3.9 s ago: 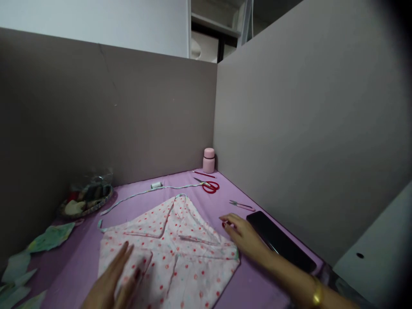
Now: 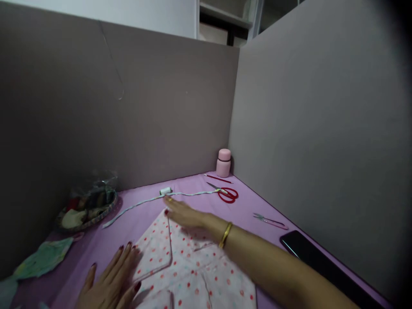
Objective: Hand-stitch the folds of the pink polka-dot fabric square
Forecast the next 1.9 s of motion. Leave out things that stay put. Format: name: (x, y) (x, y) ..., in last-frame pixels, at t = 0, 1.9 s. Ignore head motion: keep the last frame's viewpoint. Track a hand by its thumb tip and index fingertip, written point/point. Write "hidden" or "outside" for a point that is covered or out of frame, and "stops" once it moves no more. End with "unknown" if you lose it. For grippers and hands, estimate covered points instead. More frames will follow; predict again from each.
right hand: (165, 219)/(164, 203) (240, 168)/(245, 171)

